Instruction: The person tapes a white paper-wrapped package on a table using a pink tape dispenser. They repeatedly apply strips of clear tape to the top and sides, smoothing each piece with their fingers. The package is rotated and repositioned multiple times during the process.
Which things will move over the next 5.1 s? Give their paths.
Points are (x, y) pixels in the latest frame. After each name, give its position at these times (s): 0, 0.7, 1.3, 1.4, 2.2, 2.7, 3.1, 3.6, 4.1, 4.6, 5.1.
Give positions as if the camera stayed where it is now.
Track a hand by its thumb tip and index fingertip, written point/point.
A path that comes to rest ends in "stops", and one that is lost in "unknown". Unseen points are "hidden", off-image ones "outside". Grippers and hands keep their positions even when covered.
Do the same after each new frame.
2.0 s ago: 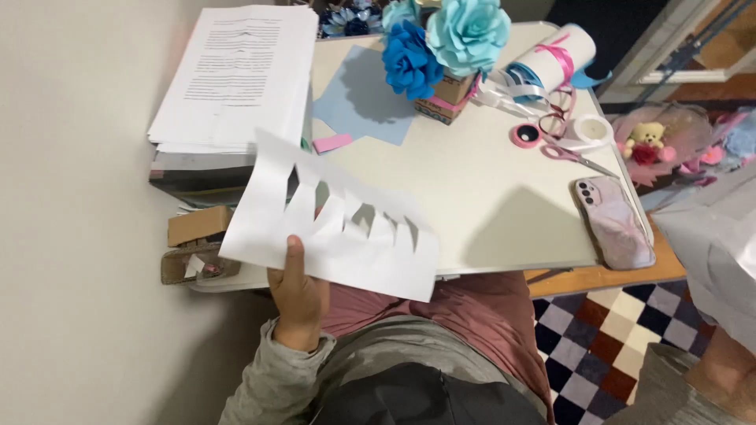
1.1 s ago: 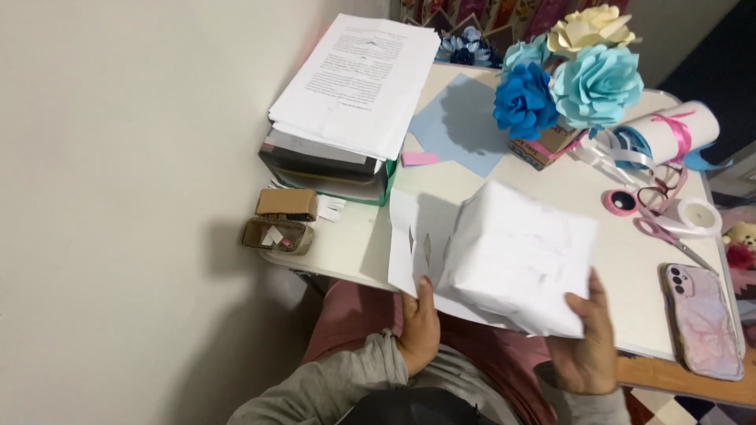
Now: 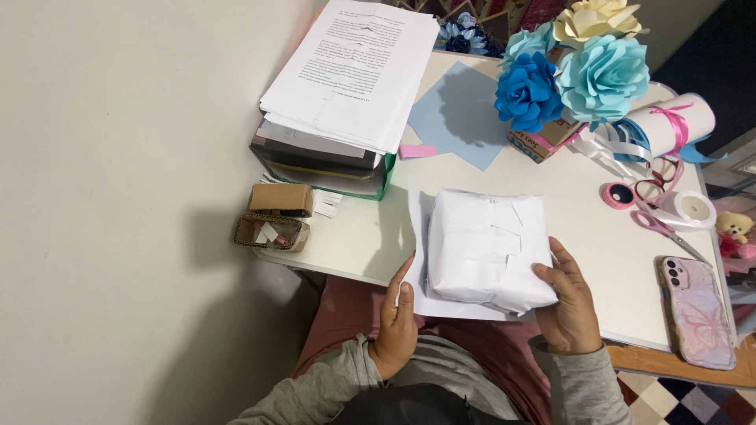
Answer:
white paper-wrapped package: (489, 251) (490, 252) (484, 250) (481, 245) (518, 246) (495, 244) (488, 244) (494, 256) (476, 253) (455, 244) (441, 237)
white paper sheet with diamond cutouts: (419, 254) (468, 316) (488, 326) (486, 334) (477, 300) (474, 303) (474, 305) (487, 311) (462, 301) (472, 312) (459, 305)
left hand: (405, 288)/(410, 259) (440, 319)/(445, 274) (486, 358)/(474, 298) (491, 366)/(481, 303) (472, 294)/(476, 250) (468, 287)/(467, 274) (467, 283)/(465, 277) (440, 269)/(444, 234) (404, 223)/(408, 208) (463, 302)/(463, 257) (439, 301)/(473, 272)
right hand: (536, 269)/(548, 240) (533, 264)/(533, 234) (524, 249)/(537, 231) (507, 259)/(517, 240) (476, 279)/(479, 274) (485, 285)/(488, 285) (488, 279)/(491, 266) (582, 304)/(581, 280) (504, 350)/(521, 274) (517, 275)/(522, 262) (499, 275)/(503, 268)

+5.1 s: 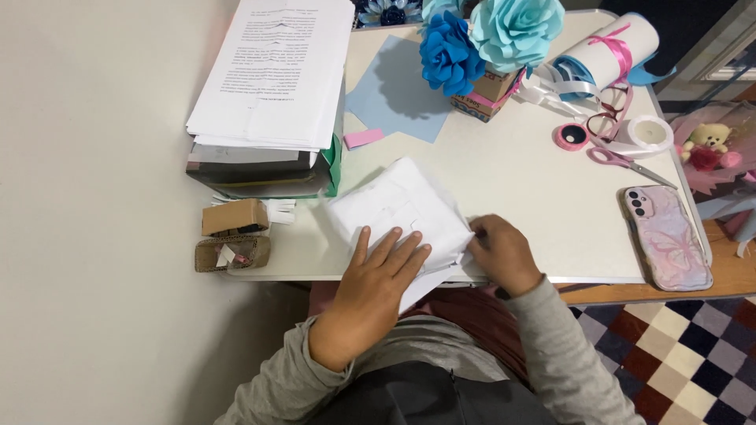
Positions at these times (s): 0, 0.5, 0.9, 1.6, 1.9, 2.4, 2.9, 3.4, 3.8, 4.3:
white paper-wrapped package: (399, 218) (434, 216) (437, 204) (432, 201) (432, 206) (434, 204) (432, 204) stops
white paper sheet with diamond cutouts: (430, 281) (495, 237) (474, 254) (473, 256) (495, 253) (511, 256) (475, 264) (482, 273) stops
pink tape dispenser: hidden hidden hidden hidden hidden hidden hidden hidden (610, 170) (574, 178)
left hand: (402, 284)/(428, 248) (479, 300)/(468, 249) (431, 258)/(456, 233) (421, 252)/(438, 241) (438, 278)/(435, 246) (429, 258)/(430, 242) stops
right hand: (469, 242)/(472, 234) (472, 276)/(497, 235) (459, 274)/(471, 247) (459, 271)/(458, 274) (450, 263)/(450, 264) (452, 258)/(451, 262) (460, 271)/(459, 269) (449, 301)/(452, 296) (549, 273)/(557, 270) (548, 213)/(576, 188)

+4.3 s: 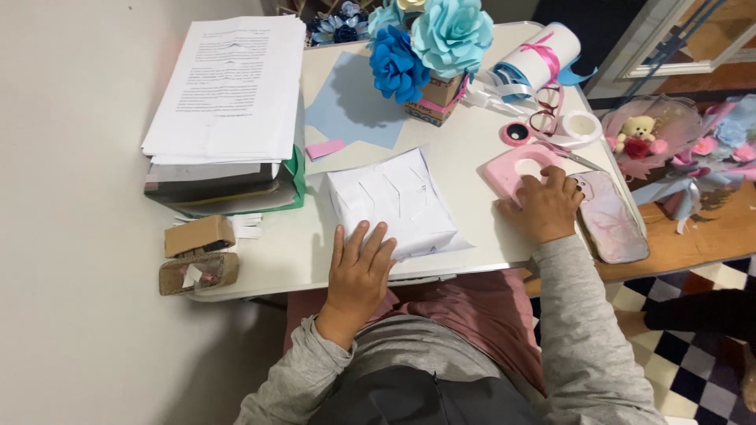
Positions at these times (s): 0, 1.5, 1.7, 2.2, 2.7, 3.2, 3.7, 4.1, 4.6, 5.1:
white paper sheet with diamond cutouts: (428, 257) (428, 257) (428, 257) (428, 257) (428, 257) (428, 257) (428, 257) (428, 257) (428, 257) (382, 270)
pink tape dispenser: (521, 172) (404, 274) (400, 286) (387, 301) (390, 328) (391, 347) (390, 329) (373, 328) (276, 260) (282, 247)
left hand: (394, 258)/(394, 240) (382, 292)/(358, 238) (377, 295)/(366, 258) (357, 295)/(357, 283) (366, 353)/(368, 327) (341, 381)/(379, 345) (413, 347)/(409, 339) (400, 347)/(394, 350) (317, 273)/(300, 262) (327, 262)/(300, 238)
right hand: (502, 206)/(524, 181) (461, 282)/(457, 287) (460, 291)/(459, 301) (460, 296)/(460, 306) (460, 309)/(465, 316) (446, 346)/(448, 352) (443, 345)/(441, 352) (439, 331)/(442, 337) (434, 296)/(440, 272) (426, 280)/(424, 270)

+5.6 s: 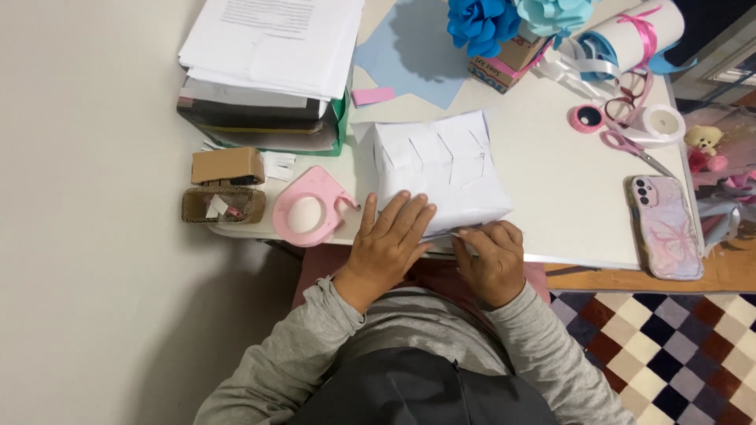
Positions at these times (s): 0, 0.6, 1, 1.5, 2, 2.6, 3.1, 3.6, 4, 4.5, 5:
white paper-wrapped package: (439, 172) (442, 171) (440, 172) (436, 166) (432, 177) (445, 191) (464, 194) (459, 193) (458, 193) (460, 191) (460, 187)
white paper sheet with diamond cutouts: (444, 238) (454, 237) (439, 237) (440, 232) (462, 240) (423, 262) (438, 254) (437, 253) (434, 253) (437, 250) (441, 250)
left hand: (434, 244)/(436, 209) (435, 230)/(437, 209) (433, 227)/(437, 209) (430, 218)/(437, 209) (439, 250)/(444, 223) (404, 182)/(382, 157) (379, 222)/(407, 193) (409, 238)/(400, 187) (413, 239)/(399, 188) (421, 251)/(393, 200) (406, 250)/(407, 237)
right hand: (456, 237)/(463, 231) (456, 244)/(469, 238) (445, 234)/(449, 236) (449, 219)/(459, 227) (488, 228)/(501, 234) (460, 248)/(473, 238) (534, 248)/(513, 216) (489, 261)/(506, 224) (483, 260)/(513, 224) (483, 255)/(522, 240) (476, 268)/(494, 249)

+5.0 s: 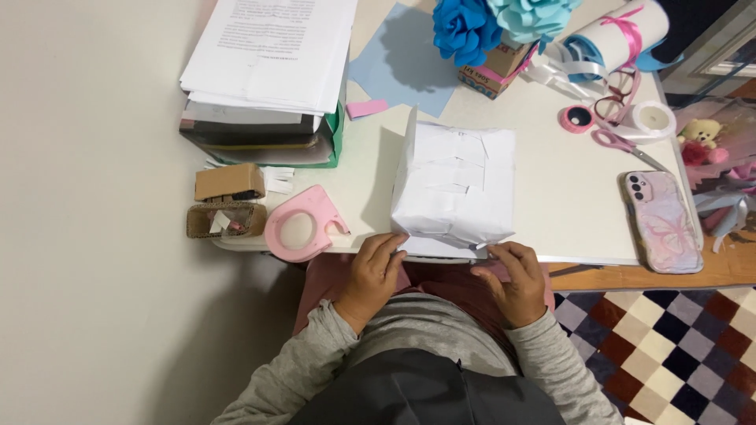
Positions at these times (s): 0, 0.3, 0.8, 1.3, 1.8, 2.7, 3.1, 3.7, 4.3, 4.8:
white paper-wrapped package: (455, 185) (455, 184) (466, 177) (468, 199) (469, 203) (464, 204) (463, 206) (461, 206) (472, 202) (472, 203)
white paper sheet with diamond cutouts: (439, 248) (441, 246) (480, 105) (509, 153) (510, 160) (481, 154) (487, 159) (476, 171) (495, 173) (482, 170)
left hand: (405, 250)/(406, 236) (373, 197)/(376, 183) (410, 204)/(396, 155) (426, 233)/(396, 170) (430, 225)/(397, 167) (427, 223)/(394, 168) (427, 216)/(395, 166) (413, 202)/(374, 150) (511, 240)/(484, 171) (502, 226)/(475, 175)
right hand: (476, 265)/(492, 245) (550, 226)/(537, 205) (492, 235)/(524, 183) (491, 251)/(569, 199) (475, 257)/(556, 184) (512, 272)/(526, 190) (532, 195)/(562, 164) (529, 195)/(516, 195) (537, 193)/(522, 194) (513, 274)/(525, 190)

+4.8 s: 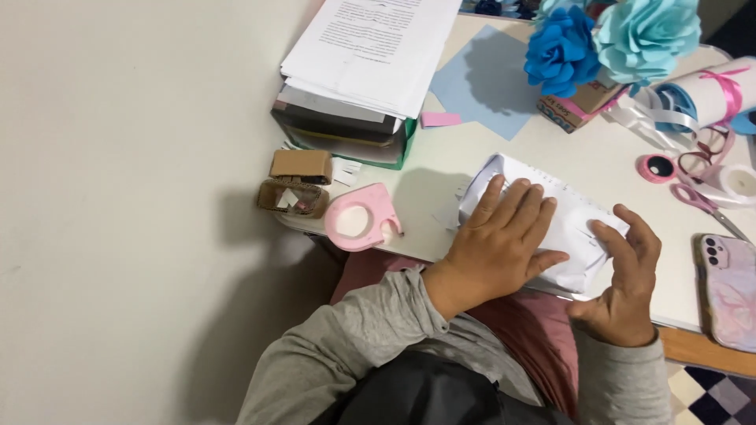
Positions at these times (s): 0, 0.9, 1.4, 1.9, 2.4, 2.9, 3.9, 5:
white paper-wrapped package: (543, 227) (541, 213) (541, 213) (541, 213) (541, 213) (541, 213) (539, 218) (534, 206)
white paper sheet with diamond cutouts: (563, 196) (572, 174) (572, 174) (572, 174) (572, 174) (572, 174) (557, 182) (565, 179)
pink tape dispenser: (360, 217) (363, 215) (380, 218) (422, 240) (420, 239) (434, 281) (377, 202) (377, 202)
left hand: (570, 256)/(550, 201) (382, 247)/(367, 219) (400, 256)/(384, 240) (445, 291)/(432, 263) (443, 290)/(427, 265) (424, 334)/(433, 310) (524, 244)/(519, 182) (597, 274)/(592, 221)
right hand: (571, 306)/(597, 226) (578, 295)/(637, 205) (528, 314)/(558, 312) (458, 279)/(466, 275) (481, 299)/(499, 292) (514, 300)/(527, 309) (609, 215)/(645, 210) (612, 228)/(617, 234)

